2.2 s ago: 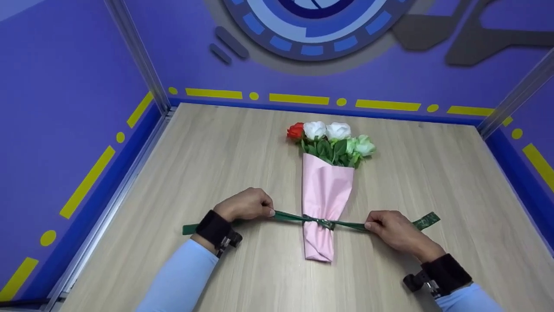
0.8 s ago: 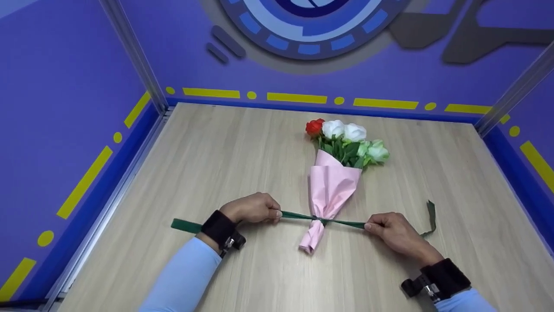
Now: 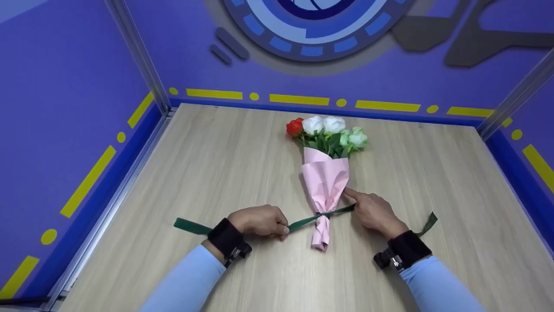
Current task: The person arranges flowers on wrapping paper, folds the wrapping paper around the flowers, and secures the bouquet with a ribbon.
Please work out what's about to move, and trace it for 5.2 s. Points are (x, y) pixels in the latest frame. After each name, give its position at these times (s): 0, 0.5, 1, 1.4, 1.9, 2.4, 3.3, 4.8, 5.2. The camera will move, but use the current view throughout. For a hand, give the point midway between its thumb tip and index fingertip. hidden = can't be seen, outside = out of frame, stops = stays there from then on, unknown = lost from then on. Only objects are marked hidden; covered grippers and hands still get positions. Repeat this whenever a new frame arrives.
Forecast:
left hand: (287, 237) (281, 209) (295, 196) (308, 191) (313, 192) (315, 200) (317, 203) (321, 204) (312, 216)
right hand: (355, 199) (364, 209) (367, 215) (367, 215) (378, 217) (376, 183) (343, 157) (324, 203) (326, 214)

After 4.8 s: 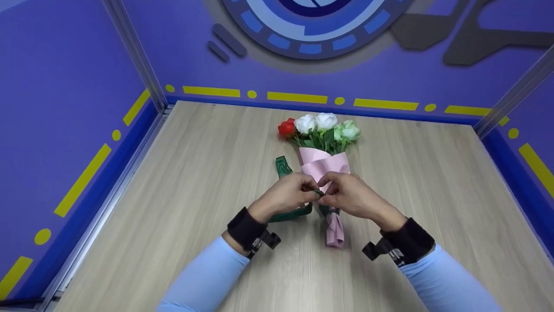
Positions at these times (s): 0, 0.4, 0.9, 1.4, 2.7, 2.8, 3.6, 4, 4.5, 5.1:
dark green ribbon: (324, 205) (317, 202) (319, 200) (321, 200) (348, 203) (348, 203) (336, 207) stops
left hand: (320, 201) (310, 212) (301, 195) (303, 191) (349, 209) (345, 208) (340, 203) (332, 202) (335, 200) (332, 205)
right hand: (322, 199) (324, 210) (327, 209) (331, 208) (348, 183) (348, 183) (350, 213) (367, 210) (350, 220) (352, 216)

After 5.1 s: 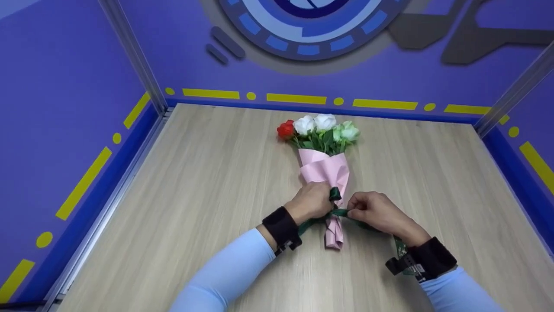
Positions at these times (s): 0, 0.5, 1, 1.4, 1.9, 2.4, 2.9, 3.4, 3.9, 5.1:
left hand: (331, 206) (341, 201) (334, 197) (336, 198) (334, 201) (322, 199) (326, 201) (317, 204) (319, 201) (310, 205)
right hand: (352, 217) (339, 207) (342, 208) (339, 205) (346, 200) (356, 200) (343, 204) (353, 207) (351, 204) (362, 205)

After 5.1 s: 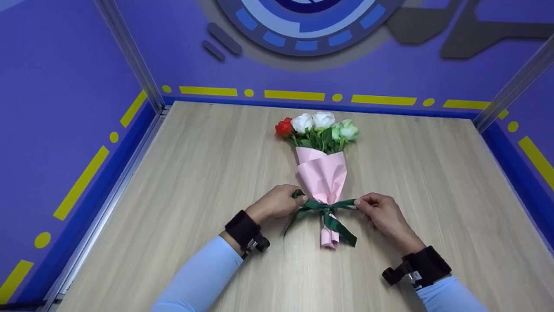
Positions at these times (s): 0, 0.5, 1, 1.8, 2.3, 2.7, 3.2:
left hand: (306, 205) (315, 201) (314, 204) (302, 214) (298, 217) (302, 206) (316, 214)
right hand: (360, 206) (353, 236) (356, 204) (353, 208) (356, 209) (360, 200) (338, 220)

